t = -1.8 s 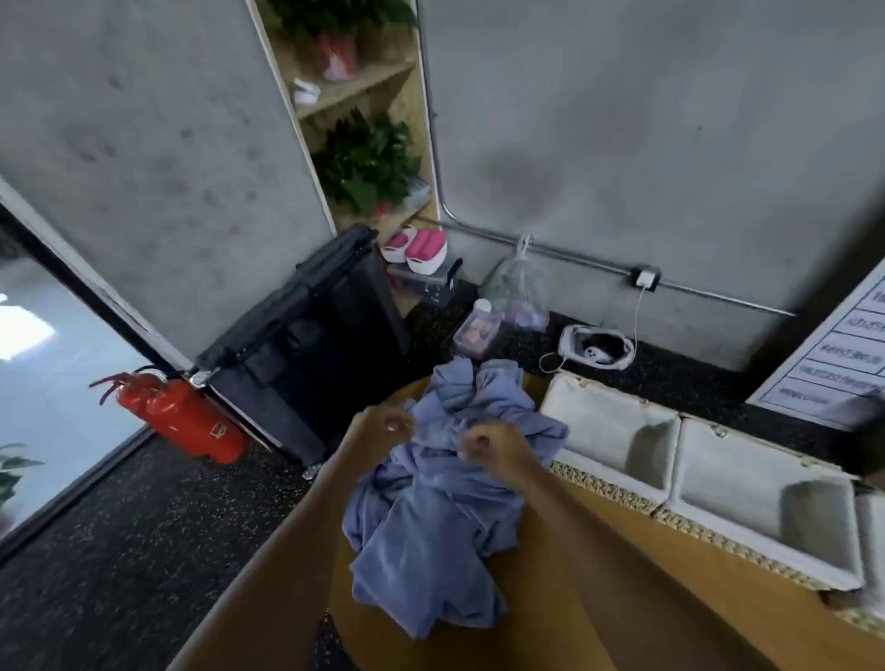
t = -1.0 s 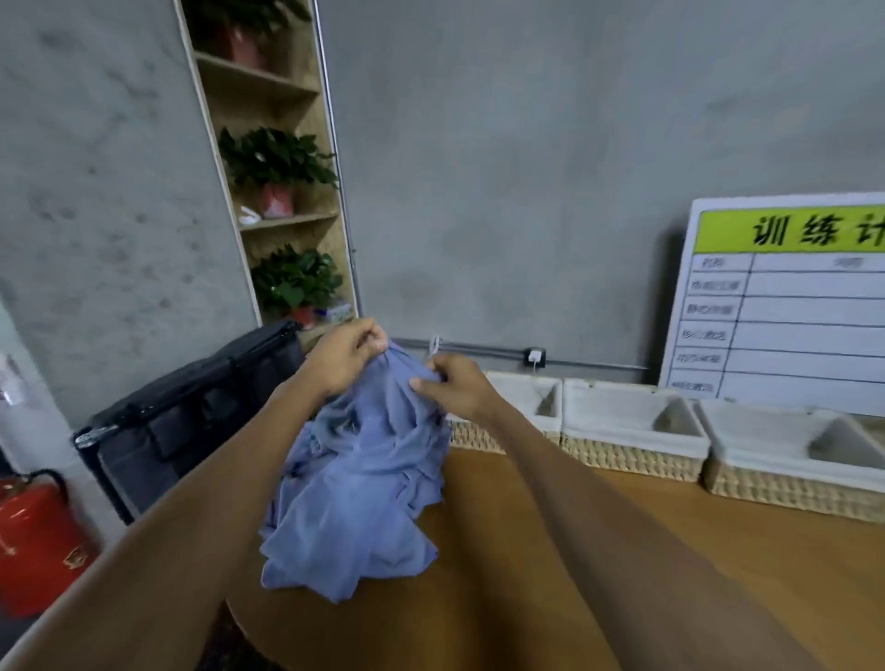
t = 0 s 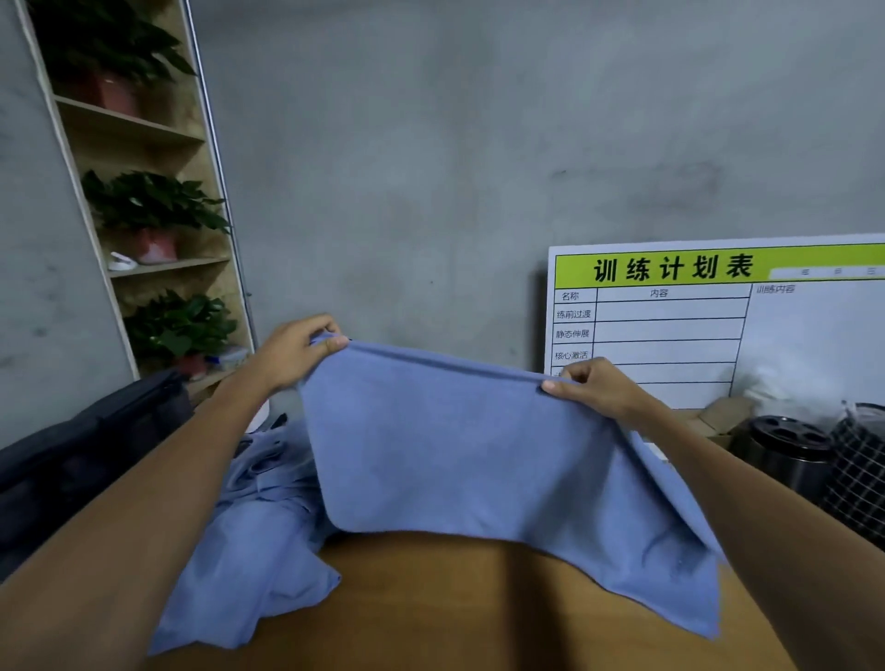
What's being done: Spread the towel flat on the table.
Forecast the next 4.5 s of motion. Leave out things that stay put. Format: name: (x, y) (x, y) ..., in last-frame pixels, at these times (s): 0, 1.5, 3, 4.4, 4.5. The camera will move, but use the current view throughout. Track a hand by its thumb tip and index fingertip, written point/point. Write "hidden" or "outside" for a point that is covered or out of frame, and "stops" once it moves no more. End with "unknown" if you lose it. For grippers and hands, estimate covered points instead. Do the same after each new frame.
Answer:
blue towel: (498, 454) (576, 622) (556, 596) (551, 588) (550, 583)
left hand: (347, 341)/(334, 349) (407, 527)/(410, 530) (446, 555)/(432, 523) (440, 583)/(420, 531) (442, 582)/(421, 535)
right hand: (540, 384)/(578, 402) (611, 529)/(611, 525) (578, 563)/(577, 536) (754, 613)/(740, 571) (752, 613)/(740, 573)

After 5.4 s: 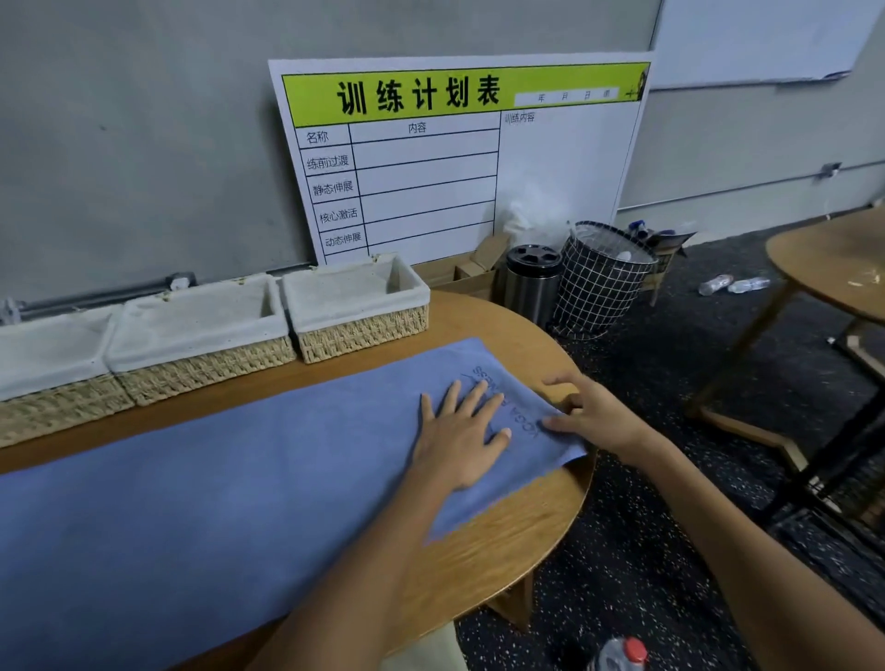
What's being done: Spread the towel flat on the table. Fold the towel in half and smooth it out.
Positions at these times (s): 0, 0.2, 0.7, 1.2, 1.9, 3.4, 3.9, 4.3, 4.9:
blue towel: (207, 505) (203, 507) (288, 503) (301, 493) (302, 494) (276, 496) (270, 502) (261, 515) (260, 515)
left hand: (505, 427)/(498, 389) (504, 426)/(497, 387) (195, 466)/(178, 429) (110, 446)/(110, 436) (97, 444)/(96, 434) (28, 597)/(23, 580) outside/(46, 598) outside/(33, 625) outside
right hand: (541, 426)/(542, 390) (543, 435)/(562, 410) (301, 426)/(320, 403) (328, 375)/(343, 380) (326, 373)/(343, 377) (348, 470)/(365, 457) (373, 494)/(378, 478) (381, 504)/(387, 501) (393, 498)/(388, 495)

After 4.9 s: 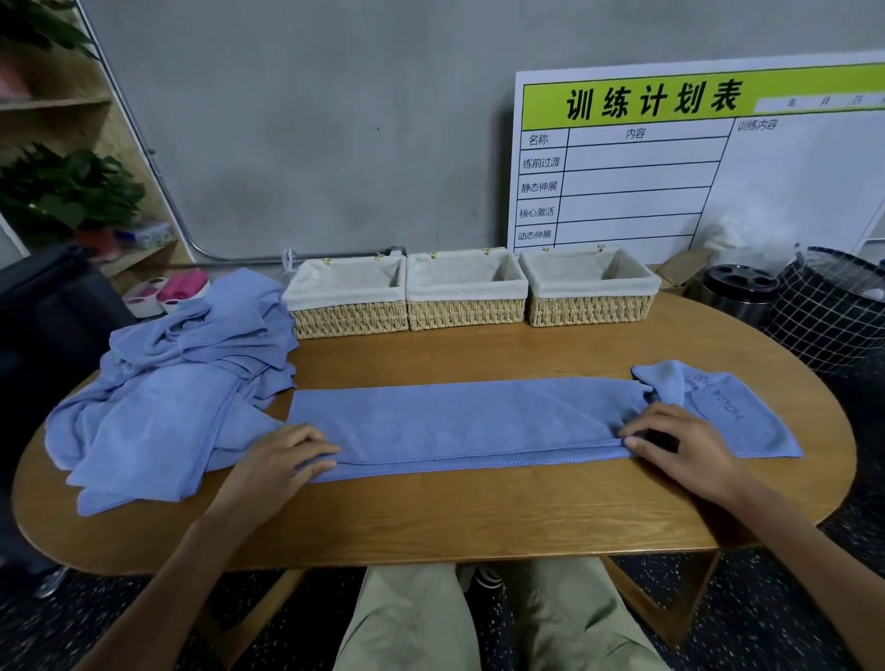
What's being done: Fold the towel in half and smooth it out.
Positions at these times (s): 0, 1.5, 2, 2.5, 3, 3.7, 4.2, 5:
blue towel: (526, 421) (537, 426) (527, 426) (526, 416) (486, 422) (551, 412) (550, 408) (553, 404)
left hand: (334, 457)/(336, 453) (400, 452)/(381, 398) (413, 452)/(391, 398) (483, 439)/(463, 404) (661, 386)/(652, 384) (719, 370)/(715, 375) (750, 403)/(750, 406) (743, 375)/(739, 368)
right hand: (627, 445)/(624, 441) (645, 439)/(656, 450) (647, 440)/(660, 448) (660, 420)/(661, 426) (685, 369)/(668, 354) (730, 364)/(722, 356) (771, 392)/(763, 384) (748, 400)/(767, 398)

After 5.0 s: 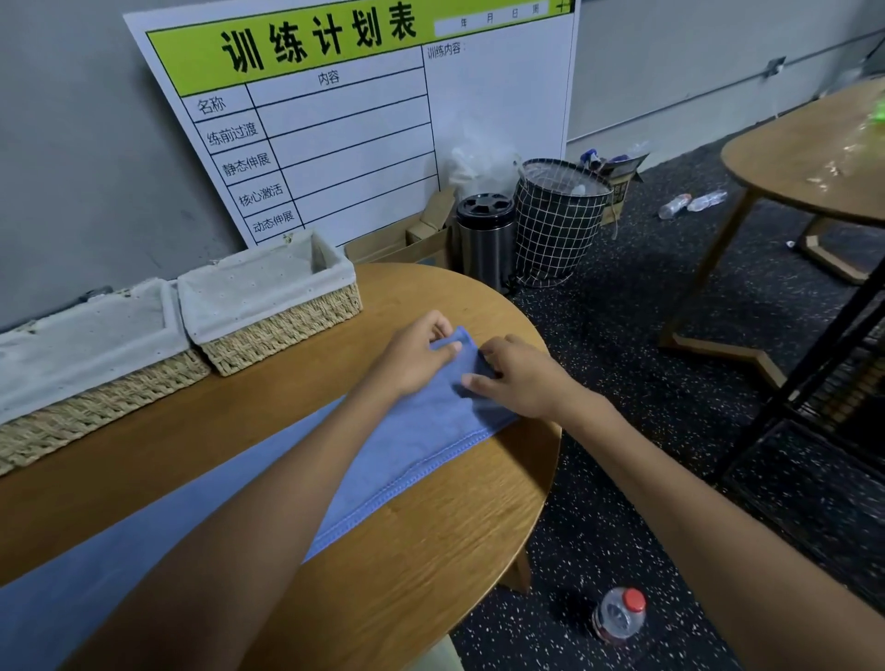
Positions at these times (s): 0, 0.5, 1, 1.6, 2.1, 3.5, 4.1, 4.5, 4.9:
blue towel: (242, 498) (254, 482) (302, 476) outside outside (66, 598) (77, 595) (90, 588) (90, 560)
left hand: (457, 347)/(448, 343) (455, 329)/(446, 321) (412, 305)/(405, 279) outside outside outside outside outside outside
right hand: (462, 380)/(484, 364) (481, 365)/(501, 355) (477, 357)/(491, 335) outside outside (104, 542)/(145, 463) (157, 518)/(171, 458) (183, 513)/(195, 453) (182, 505)/(198, 453)

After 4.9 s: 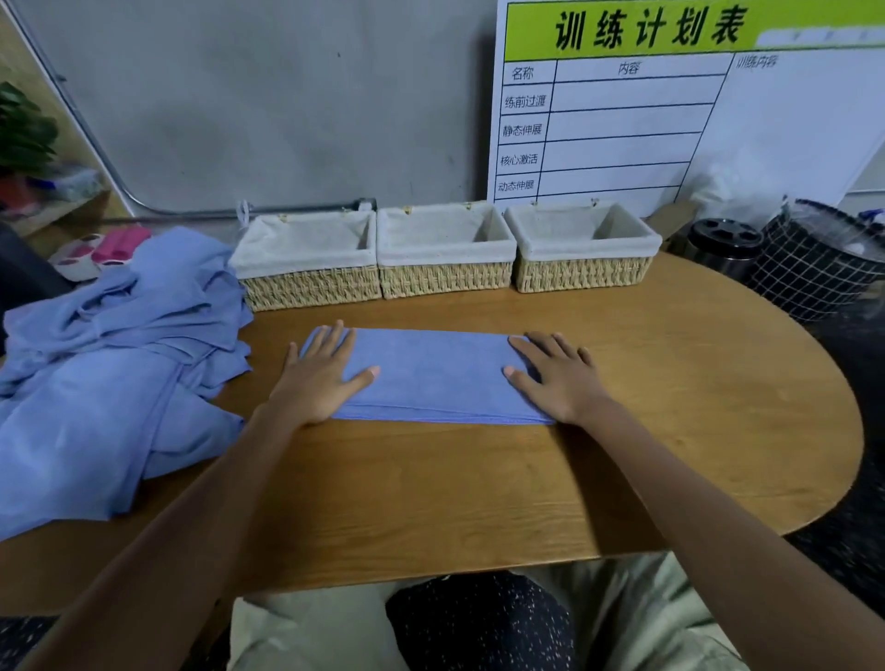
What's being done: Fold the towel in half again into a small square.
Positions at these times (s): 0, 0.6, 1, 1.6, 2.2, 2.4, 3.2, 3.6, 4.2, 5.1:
blue towel: (436, 375) (428, 375) (438, 374) (425, 366) (375, 365) (374, 372) (401, 384) (426, 404) (427, 373) (426, 372)
left hand: (376, 369)/(352, 327) (533, 423)/(544, 413) (533, 427)/(573, 432) (528, 390)/(509, 382) (325, 355)/(315, 336) (325, 361)/(319, 340) (394, 411)/(369, 348) (417, 474)/(422, 403) (407, 373)/(401, 369) (397, 352)/(349, 318)
right hand: (510, 367)/(513, 338) (542, 360)/(555, 361) (553, 361)/(547, 340) (550, 335)/(519, 307) (350, 312)/(342, 301) (342, 314)/(342, 297) (428, 408)/(424, 363) (456, 464)/(438, 404) (458, 348)/(462, 361) (449, 336)/(475, 315)

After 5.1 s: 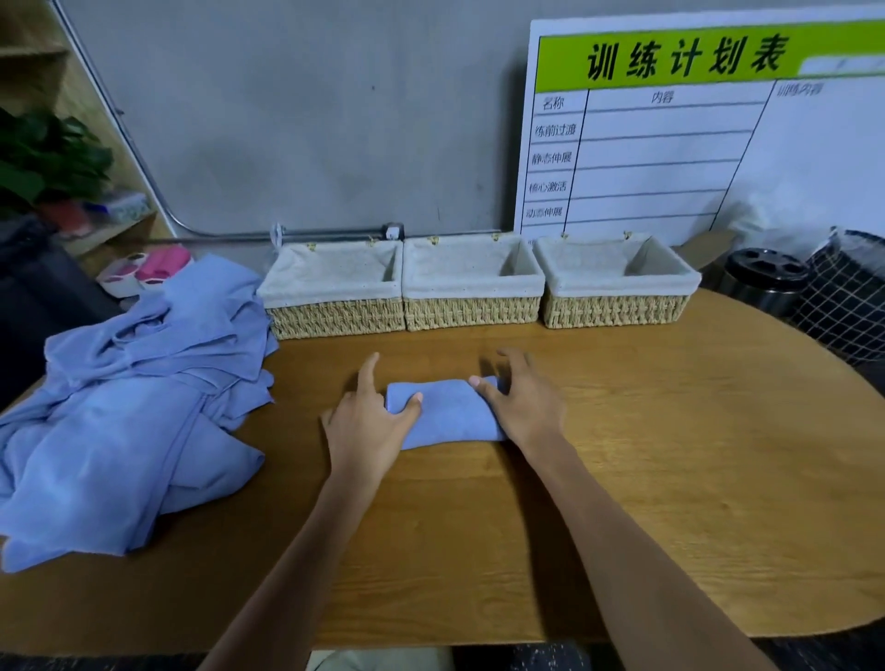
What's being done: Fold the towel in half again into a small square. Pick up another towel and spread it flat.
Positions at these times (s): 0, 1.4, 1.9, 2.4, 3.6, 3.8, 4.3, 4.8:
blue towel: (447, 412) (441, 405) (457, 350) (459, 349) (453, 342) stops
blue towel: hidden hidden hidden hidden (189, 326) (179, 330) (150, 236) (312, 221)
left hand: (418, 390)/(371, 353) (440, 380)/(401, 325) (448, 333)/(435, 316) (446, 337)/(438, 330) (186, 347)/(185, 341) (169, 298)/(170, 320) (155, 62)/(164, 88) outside
right hand: (473, 374)/(500, 352) (479, 375)/(476, 358) (496, 326)/(494, 325) (495, 329)/(492, 325) (235, 338)/(235, 321) (205, 323)/(212, 290) (229, 94)/(222, 136) outside

